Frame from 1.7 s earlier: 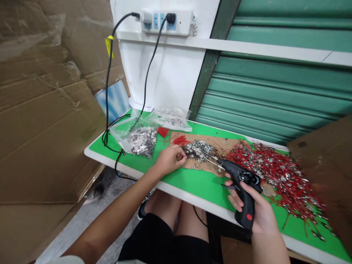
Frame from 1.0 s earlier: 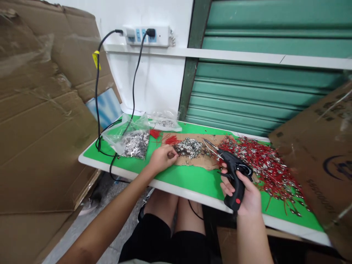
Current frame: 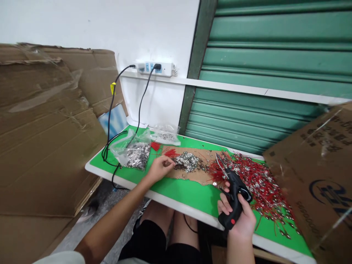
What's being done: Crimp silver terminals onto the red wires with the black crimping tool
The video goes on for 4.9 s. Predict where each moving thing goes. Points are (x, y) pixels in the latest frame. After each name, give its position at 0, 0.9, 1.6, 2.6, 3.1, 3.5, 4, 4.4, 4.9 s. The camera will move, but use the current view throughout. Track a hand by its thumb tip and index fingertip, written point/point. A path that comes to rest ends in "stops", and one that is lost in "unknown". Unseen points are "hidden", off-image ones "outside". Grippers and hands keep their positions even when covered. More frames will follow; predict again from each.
black pistol-grip crimping tool: (237, 191) (231, 191) (230, 192) (228, 191) (227, 190) (226, 189) (219, 188) (203, 182) (202, 182)
short red wire: hidden hidden hidden hidden (167, 152) (170, 159) stops
left hand: (174, 163)/(174, 164) (174, 164)/(176, 162) (177, 165)/(177, 164) (168, 153)/(167, 154) (166, 152)/(165, 157) (169, 162)/(169, 162) (168, 164)/(169, 163) stops
right hand: (237, 193)/(230, 184) (233, 192)/(228, 183) (232, 193)/(225, 184) (229, 191)/(224, 183) (228, 190)/(222, 182) (226, 189)/(221, 181) (218, 184)/(211, 179) (196, 180)/(195, 178) (195, 181)/(193, 183)

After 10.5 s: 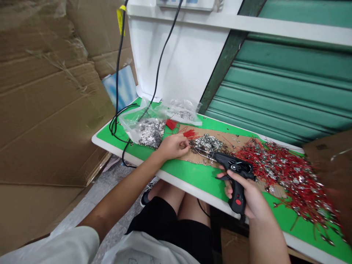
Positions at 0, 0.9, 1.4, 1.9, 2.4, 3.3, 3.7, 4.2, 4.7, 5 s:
black pistol-grip crimping tool: (235, 174) (270, 187) (273, 189) (282, 191) (290, 196) (291, 196) (292, 197) (294, 197) (291, 195) (289, 195)
left hand: (188, 147)/(187, 148) (189, 148)/(187, 148) (189, 148)/(187, 149) (190, 149)/(187, 149) (194, 142)/(191, 144) (217, 146)/(218, 146) (216, 148)/(212, 148) (219, 140)/(215, 141) (204, 145)/(204, 145) (199, 142)/(202, 142)
right hand: (226, 171)/(220, 169) (268, 182)/(256, 176) (273, 184)/(259, 175) (282, 190)/(272, 180) (296, 197)/(283, 183) stops

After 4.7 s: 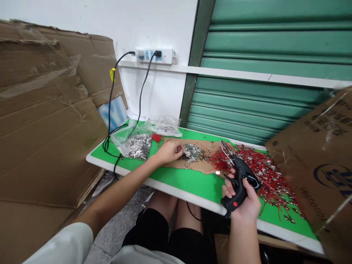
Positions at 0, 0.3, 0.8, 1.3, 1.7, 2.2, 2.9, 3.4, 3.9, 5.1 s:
black pistol-grip crimping tool: (241, 179) (240, 179) (240, 178) (239, 178) (237, 178) (235, 177) (213, 173) (205, 172) stops
short red wire: hidden hidden hidden hidden (171, 144) (171, 155) stops
left hand: (182, 151)/(182, 151) (178, 149)/(181, 149) (177, 156)/(179, 156) (170, 147)/(169, 146) (168, 145)/(168, 146) (171, 157)/(170, 158) (166, 159)/(165, 159) stops
right hand: (243, 179)/(237, 172) (243, 180)/(236, 172) (241, 179)/(235, 172) (239, 178)/(233, 171) (238, 177)/(232, 171) (236, 176)/(228, 170) (208, 170)/(203, 167) (197, 169)/(193, 173) (197, 170)/(195, 173) (196, 170)/(195, 177)

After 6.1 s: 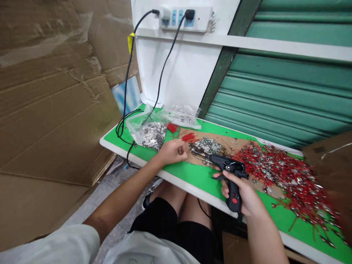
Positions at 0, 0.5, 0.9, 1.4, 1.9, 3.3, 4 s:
black pistol-grip crimping tool: (231, 175) (230, 175) (232, 175) (231, 175) (231, 174) (248, 180) (261, 181)
right hand: (222, 171)/(216, 174) (222, 171)/(217, 174) (223, 171)/(217, 168) (222, 170)/(216, 171) (222, 171)/(216, 170) (247, 175)/(237, 168) (265, 183)/(251, 170)

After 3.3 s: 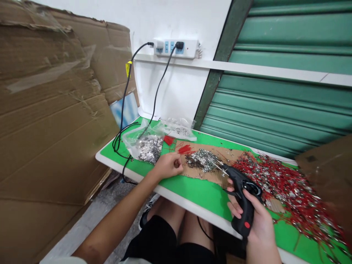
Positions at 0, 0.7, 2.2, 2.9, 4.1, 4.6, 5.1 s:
black pistol-grip crimping tool: (243, 194) (256, 195) (265, 194) (253, 186) (254, 183) (252, 188) (257, 198)
left hand: (179, 167)/(178, 167) (180, 165)/(178, 166) (186, 177)/(186, 178) (185, 178)/(185, 179) (184, 177)/(185, 177) (182, 174)/(185, 172) (197, 164)/(197, 161)
right hand: (242, 189)/(232, 181) (259, 197)/(246, 182) (264, 189)/(256, 183) (250, 180)/(244, 178) (252, 176)/(248, 175) (254, 183)/(245, 179) (259, 193)/(248, 185)

